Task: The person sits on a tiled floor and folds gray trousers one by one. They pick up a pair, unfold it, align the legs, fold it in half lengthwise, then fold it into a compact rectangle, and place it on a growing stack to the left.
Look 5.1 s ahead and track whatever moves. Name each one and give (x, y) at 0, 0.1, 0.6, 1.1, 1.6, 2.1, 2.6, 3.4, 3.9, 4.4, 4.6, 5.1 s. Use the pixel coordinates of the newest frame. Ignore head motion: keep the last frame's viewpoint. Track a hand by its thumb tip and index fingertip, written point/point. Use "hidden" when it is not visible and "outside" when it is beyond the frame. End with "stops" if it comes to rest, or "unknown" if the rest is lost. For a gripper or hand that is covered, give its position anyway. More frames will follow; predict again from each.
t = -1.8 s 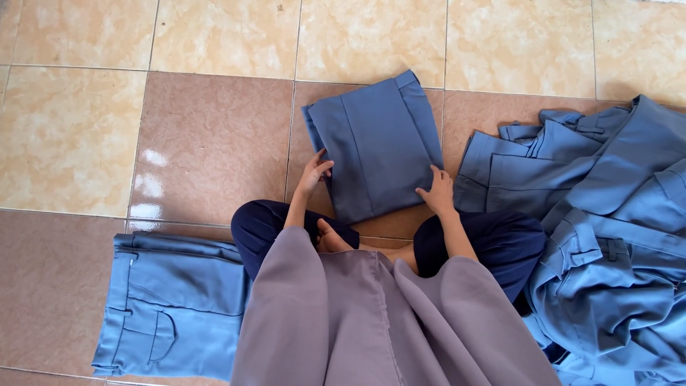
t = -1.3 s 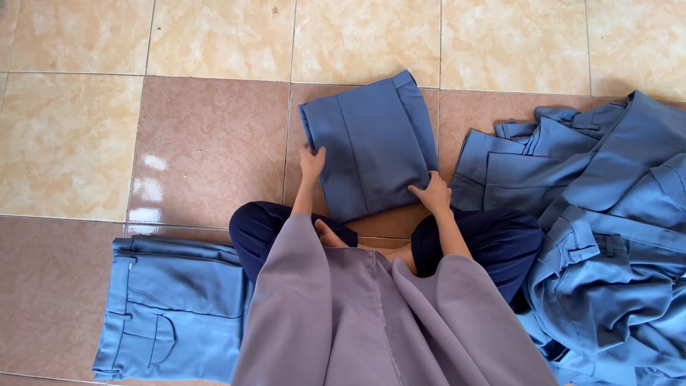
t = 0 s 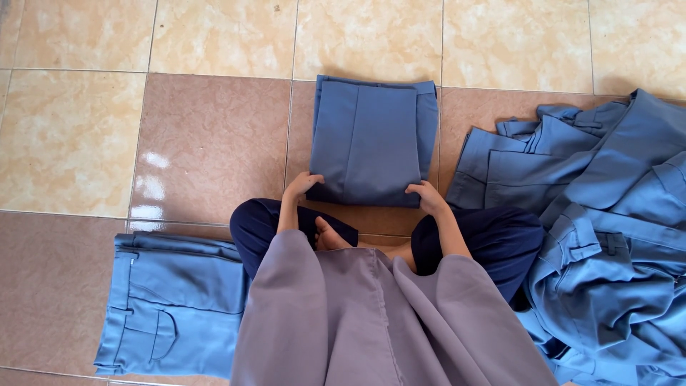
folded blue-gray trousers: (372, 142) (372, 143) (373, 139) (374, 142) (374, 139) (376, 137) (450, 102) (396, 147) (375, 134) stops
left hand: (328, 180)/(317, 174) (327, 182)/(315, 178) (325, 176)/(312, 170) (326, 187)/(308, 175) (343, 168)/(331, 152) (366, 180)/(344, 153) (396, 158)/(390, 147) (343, 169)/(328, 166) (327, 165)/(319, 161) (316, 163)/(311, 160) (320, 166)/(309, 168) (312, 164)/(309, 165)
right hand: (401, 188)/(402, 180) (397, 189)/(401, 181) (398, 182)/(402, 179) (408, 188)/(423, 186) (406, 185)/(420, 168) (402, 175)/(418, 156) (398, 139)/(408, 108) (426, 177)/(442, 168) (429, 167)/(441, 158) (426, 166)/(433, 163) (424, 167)/(432, 165) (424, 171)/(428, 166)

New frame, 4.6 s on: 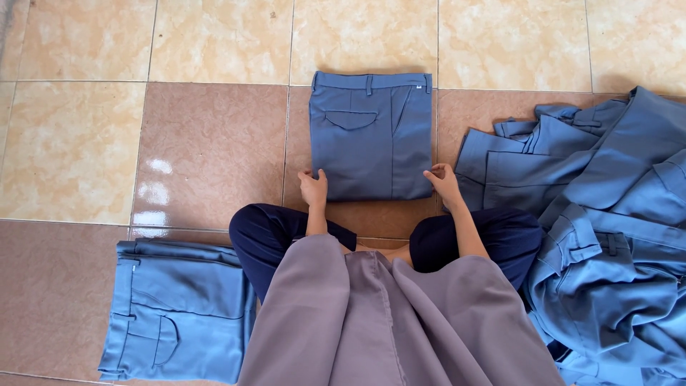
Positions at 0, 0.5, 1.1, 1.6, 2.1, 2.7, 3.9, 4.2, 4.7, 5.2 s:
folded blue-gray trousers: (371, 136) (371, 135) (378, 150) (377, 148) (379, 159) (381, 158) (158, 277) (142, 335) (176, 313) (176, 319)
left hand: (320, 171)/(310, 173) (312, 170)/(309, 171) (331, 178)/(319, 179) (323, 156)/(315, 158) (345, 153)/(331, 156) (324, 144)/(320, 149) (116, 381)/(130, 361) outside (187, 371)/(187, 372) (162, 343)/(128, 361)
right hand: (424, 170)/(432, 168) (424, 175)/(428, 170) (417, 196)/(426, 185) (427, 154)/(436, 149) (416, 165)/(422, 158) (431, 147)/(437, 145) (185, 234)/(182, 217) (139, 286)/(145, 279) (213, 271)/(215, 259) (148, 333)/(124, 314)

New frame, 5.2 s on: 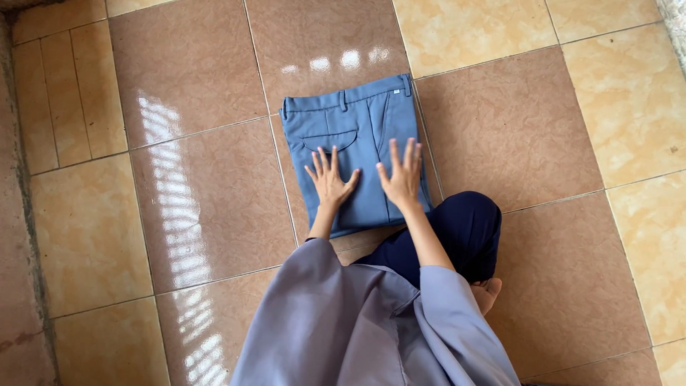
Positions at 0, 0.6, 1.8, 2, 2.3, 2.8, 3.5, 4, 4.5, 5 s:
left hand: (359, 172)/(335, 146) (360, 172)/(338, 150) (545, 212)/(550, 173) (598, 263)/(616, 225) (657, 361)/outside outside outside outside outside outside
right hand: (378, 163)/(392, 138) (366, 177)/(375, 152) (576, 247)/(621, 237) (629, 303)/(681, 306) outside outside outside outside outside outside

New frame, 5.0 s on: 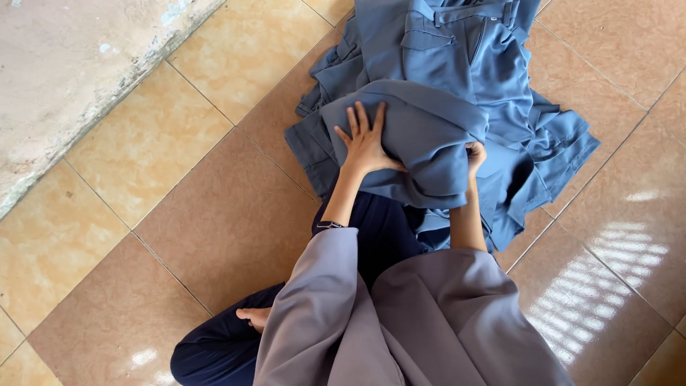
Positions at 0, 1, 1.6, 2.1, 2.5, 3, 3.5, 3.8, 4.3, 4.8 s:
blue-gray trousers: (413, 142) (304, 146) (184, 249) (188, 245) (191, 243) (187, 221) (207, 221) (183, 237) (188, 239) (182, 245)
left hand: (405, 174)/(382, 104) (298, 164)/(280, 154) (217, 270)/(174, 262) (168, 272)/(185, 276) (200, 239)/(177, 272) (230, 236)/(218, 234) (233, 273)/(224, 267) (230, 282)/(184, 271) (228, 243)/(207, 238) (232, 240)/(222, 241)
right hand: (446, 134)/(457, 131) (328, 151)/(341, 133) (244, 233)/(236, 211) (275, 235)/(257, 219) (279, 236)/(260, 219) (272, 218)/(259, 194) (270, 226)/(248, 202) (246, 225)/(238, 205) (246, 249)/(240, 214) (226, 245)/(215, 228)

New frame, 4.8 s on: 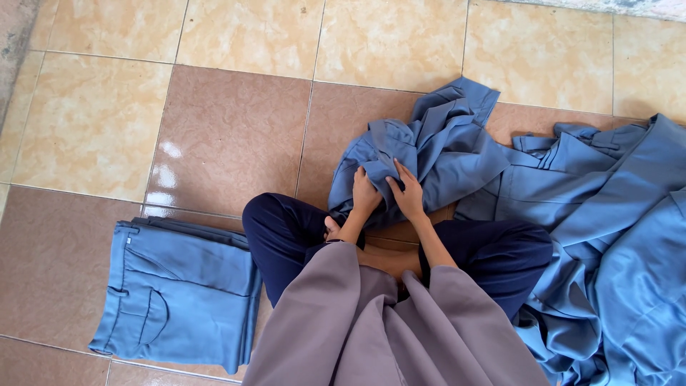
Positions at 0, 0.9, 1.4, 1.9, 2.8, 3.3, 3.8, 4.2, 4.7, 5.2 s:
blue-gray trousers: (415, 159) (403, 161) (406, 159) (406, 158) (381, 153) (376, 150) (434, 103) (408, 134) stops
left hand: (389, 177)/(378, 167) (321, 166)/(305, 152) (339, 135)/(319, 136) (344, 140)/(333, 139) (286, 115)/(271, 109) (257, 121)/(251, 117) (240, 108)/(244, 82) (280, 139)/(267, 156) (376, 196)/(369, 191) (350, 172)/(351, 167)
right hand: (388, 176)/(396, 158) (447, 150)/(447, 148) (384, 135)/(393, 130) (358, 174)/(351, 140) (402, 202)/(401, 199) (419, 193)/(427, 191) (593, 122)/(605, 92) (447, 199)/(447, 195) (445, 186)/(450, 178) (433, 192)/(442, 180)

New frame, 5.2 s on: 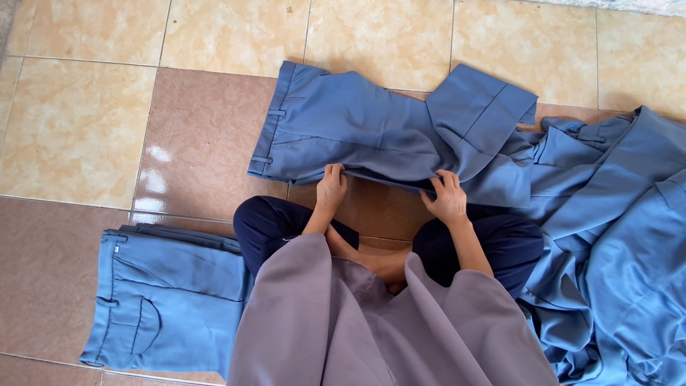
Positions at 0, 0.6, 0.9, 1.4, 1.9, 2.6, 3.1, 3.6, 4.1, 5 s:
blue-gray trousers: (394, 133) (394, 131) (390, 137) (334, 126) (336, 147) (392, 84) (397, 137) (396, 136) (349, 134) (316, 127)
left hand: (341, 174)/(342, 170) (330, 163)/(330, 158) (325, 124)/(324, 120) (271, 78)/(269, 74) (227, 76)/(216, 67) (277, 83)/(233, 55) (277, 175)/(271, 165) (316, 175)/(323, 155) (285, 180)/(268, 152) (304, 171)/(306, 147)
right hand: (424, 192)/(433, 180) (431, 181)/(434, 181) (422, 186)/(421, 182) (425, 166)/(430, 156) (473, 193)/(467, 184) (634, 118)/(636, 110) (473, 187)/(467, 185) (469, 187)/(465, 182) (446, 192)/(449, 168) (443, 187)/(448, 167)

